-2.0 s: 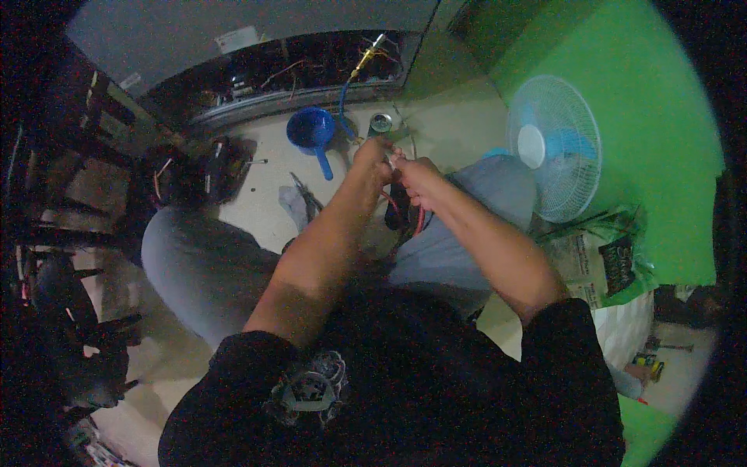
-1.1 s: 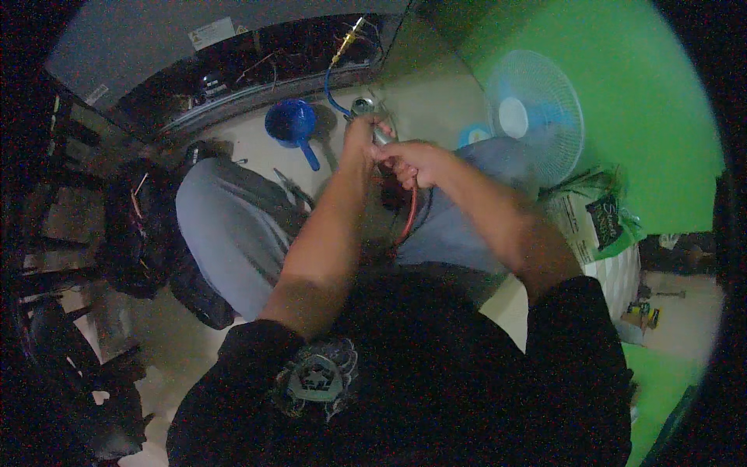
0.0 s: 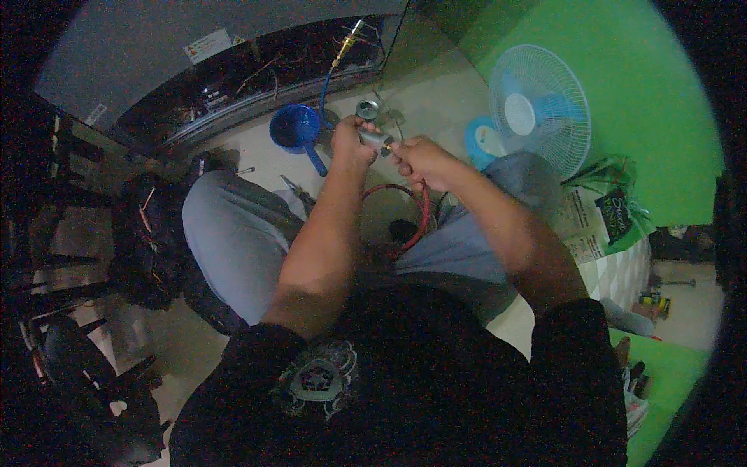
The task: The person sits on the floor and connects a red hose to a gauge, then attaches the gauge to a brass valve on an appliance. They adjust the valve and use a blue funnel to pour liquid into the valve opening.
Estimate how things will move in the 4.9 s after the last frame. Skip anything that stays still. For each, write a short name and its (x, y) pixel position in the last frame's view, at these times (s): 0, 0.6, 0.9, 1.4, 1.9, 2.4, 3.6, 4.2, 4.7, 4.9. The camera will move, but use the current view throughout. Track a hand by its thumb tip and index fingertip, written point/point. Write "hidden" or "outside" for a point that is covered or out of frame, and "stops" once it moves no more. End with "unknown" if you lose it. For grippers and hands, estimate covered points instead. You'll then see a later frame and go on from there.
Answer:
silver metal cylinder: (371, 139) (372, 141) (365, 141) (361, 145) (374, 144) (386, 148) (395, 150) (384, 123) (377, 84) (382, 90)
red hose with brass fitting and cap: (416, 238) (422, 230) (420, 229) (429, 214) (434, 208) (437, 211) (437, 219) (447, 210) (465, 137) (472, 139)
blue hose with brass fitting: (322, 100) (320, 104) (318, 104) (319, 102) (335, 89) (327, 101) (329, 105) (328, 97) (334, 90) (331, 91)
left hand: (359, 119)/(360, 118) (356, 120)/(356, 121) (351, 119)/(352, 120) (344, 120)/(347, 123) (366, 132)/(357, 114) (380, 153)/(381, 146) (382, 153)/(388, 145) (373, 136)/(373, 122) (387, 95)/(371, 84) (388, 96)/(376, 86)
right hand: (394, 144)/(398, 163) (393, 153)/(397, 157) (388, 140)/(397, 145) (386, 153)/(396, 153) (385, 164)/(393, 165) (398, 173)/(403, 171) (408, 164)/(414, 155) (439, 137)/(433, 127) (377, 74)/(399, 76) (382, 67)/(405, 86)

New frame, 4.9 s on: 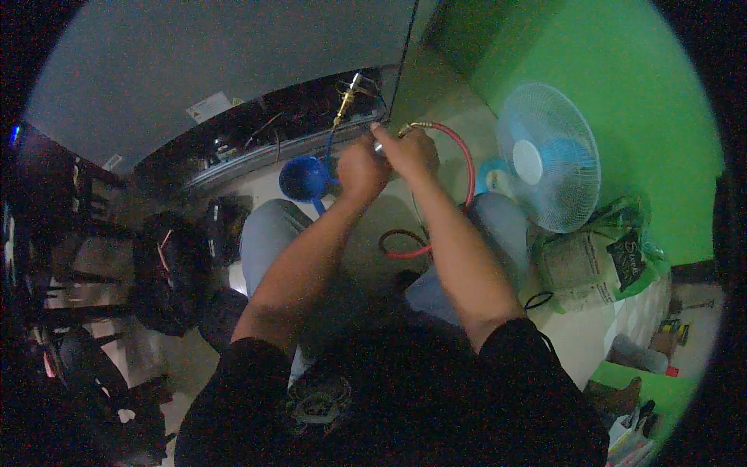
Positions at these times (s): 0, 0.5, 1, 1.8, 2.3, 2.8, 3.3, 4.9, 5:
silver metal cylinder: (378, 149) (382, 133) (371, 132) (363, 130) (348, 139) (345, 138) stops
red hose with brass fitting and cap: (469, 198) (480, 170) (463, 172) (461, 165) (452, 165) (449, 167) (447, 170) (450, 180) (453, 183)
blue hose with brass fitting: (328, 152) (328, 146) (324, 150) (309, 150) (273, 165) (271, 168) (274, 169) hidden hidden
left hand: (383, 155)/(373, 144) (391, 138)/(384, 135) (379, 138)/(368, 132) (371, 142)/(371, 131) (358, 163)/(367, 155) (346, 167)/(354, 154) (352, 162)/(353, 147) (347, 155)/(344, 144) (347, 153)/(345, 143)
right hand: (375, 127)/(402, 142) (374, 119)/(397, 131) (367, 108)/(386, 122) (351, 116)/(375, 123) (340, 127)/(364, 126) (346, 139)/(353, 124) (351, 133)/(352, 106) (341, 136)/(356, 103) (343, 138)/(357, 107)

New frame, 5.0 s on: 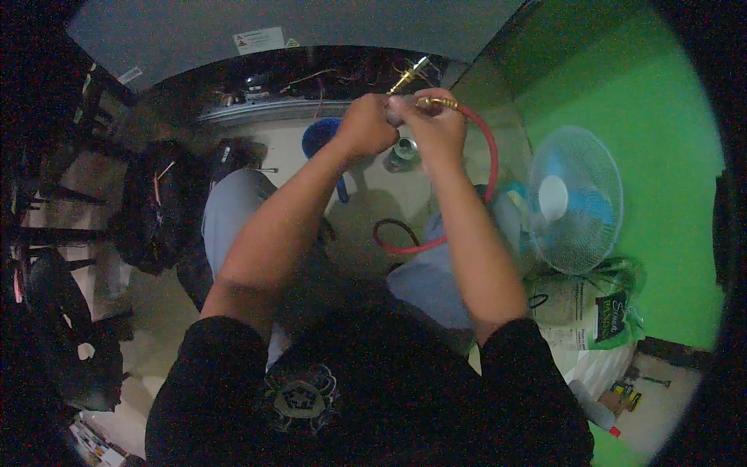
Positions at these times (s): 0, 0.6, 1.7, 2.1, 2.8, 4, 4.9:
silver metal cylinder: (392, 111) (386, 107) (391, 107) (386, 121) (347, 98) (377, 131) (389, 133)
red hose with brass fitting and cap: (490, 191) (482, 182) (490, 174) (452, 195) (378, 195) (402, 215) (409, 220)
open metal can: (403, 153) (403, 153) (403, 153) (403, 153) (403, 153) (431, 123) (417, 120)
blue hose with brass fitting: hidden hidden (333, 150) hidden hidden (374, 103) (374, 106)
left hand: (391, 127)/(390, 117) (388, 117)/(386, 112) (375, 135)/(385, 124) (387, 148)/(402, 123) (369, 121)/(373, 107) (376, 156)/(374, 121) (392, 158)/(383, 116)
right hand: (396, 111)/(419, 85) (388, 107)/(404, 85) (421, 108)/(434, 73) (428, 107)/(415, 95) (427, 139)/(436, 135) (428, 144)/(429, 107) (427, 142)/(417, 97)

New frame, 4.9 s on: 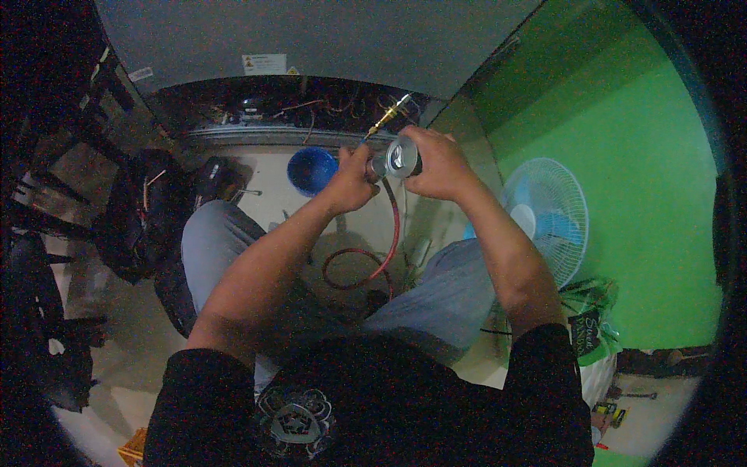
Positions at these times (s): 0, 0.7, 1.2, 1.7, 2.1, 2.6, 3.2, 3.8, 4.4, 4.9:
silver metal cylinder: (375, 168) (377, 168) (377, 169) (377, 168) (376, 168) (375, 168) (358, 167) (344, 161) (347, 160) (324, 166)
red hose with brass fitting and cap: (391, 251) (392, 252) (392, 253) (392, 254) (391, 254) (391, 255) (383, 256) (374, 250) (372, 262) (364, 249)
open metal can: (404, 156) (404, 155) (404, 156) (404, 156) (403, 157) (403, 157) (398, 182) (384, 212) stops
blue hose with brass fitting: (363, 141) (361, 144) (361, 143) (362, 142) (362, 142) (362, 141) (361, 143) (366, 140) (368, 143) (376, 152)
left hand: (376, 192)/(371, 151) (379, 190)/(375, 152) (379, 190)/(375, 155) (380, 192)/(375, 151) (381, 192)/(373, 150) (378, 191)/(372, 152) (363, 186)/(359, 156) (354, 183)/(359, 156) (353, 181)/(363, 154) (342, 184)/(348, 152)
right hand: (412, 178)/(405, 135) (415, 175)/(407, 131) (415, 173)/(406, 134) (415, 175)/(404, 132) (415, 176)/(403, 134) (412, 177)/(402, 135) (387, 190)/(399, 171) (389, 207)/(387, 205) (443, 211)/(437, 204) (405, 286)/(407, 280)

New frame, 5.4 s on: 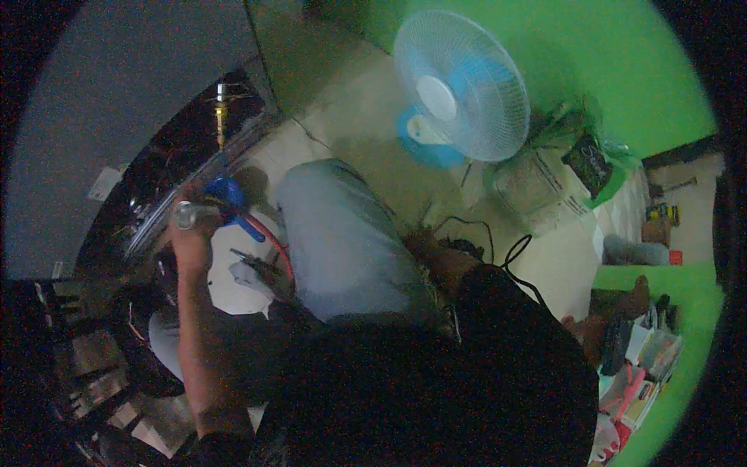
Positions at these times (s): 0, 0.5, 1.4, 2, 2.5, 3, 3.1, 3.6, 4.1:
silver metal cylinder: (191, 215) (205, 203) (240, 169) (236, 169) (225, 157) (229, 154) (230, 155) (253, 143) (233, 145)
red hose with brass fitting and cap: (281, 252) (284, 258) (331, 222) (333, 224) (326, 221) (326, 219) (322, 220) (339, 211) (327, 205)
blue hose with brass fitting: (223, 166) (208, 163) (206, 170) (200, 185) (197, 182) (198, 181) (199, 185) (211, 183) (202, 189)
left hand: (214, 219)/(201, 187) (230, 206)/(211, 172) (249, 184)/(242, 159) (256, 171)/(233, 140) (244, 160)/(223, 132) (245, 159)/(228, 137) (247, 159)/(228, 137) (269, 153)/(252, 136) (249, 141)/(232, 118)
right hand: (406, 247)/(406, 241) (253, 150)/(249, 143) (249, 163)/(225, 152) (244, 167)/(237, 150) (229, 154)/(229, 132) (242, 143)/(229, 136) (243, 149)/(224, 142) (256, 145)/(255, 130) (233, 132)/(236, 115)

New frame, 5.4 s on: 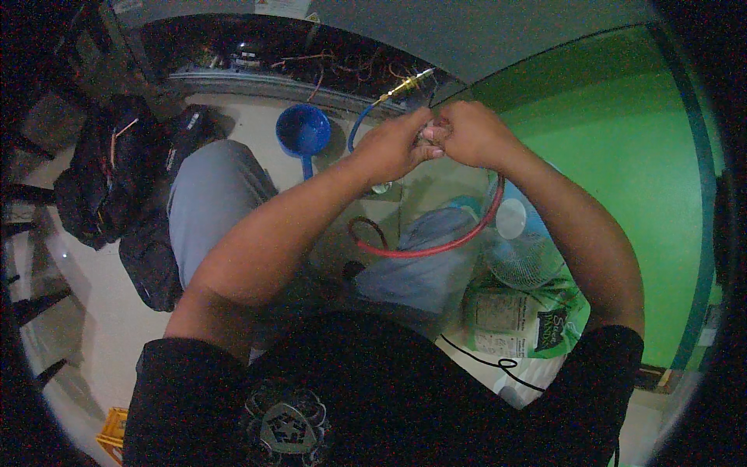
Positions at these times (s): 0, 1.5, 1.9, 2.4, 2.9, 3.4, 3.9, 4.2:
right hand: (427, 137)/(443, 129) (431, 130)/(437, 112) (431, 133)/(438, 110) (432, 134)/(440, 110) (427, 138)/(433, 111) (421, 140)/(430, 117) (431, 131)/(445, 122) (426, 152)/(431, 127)

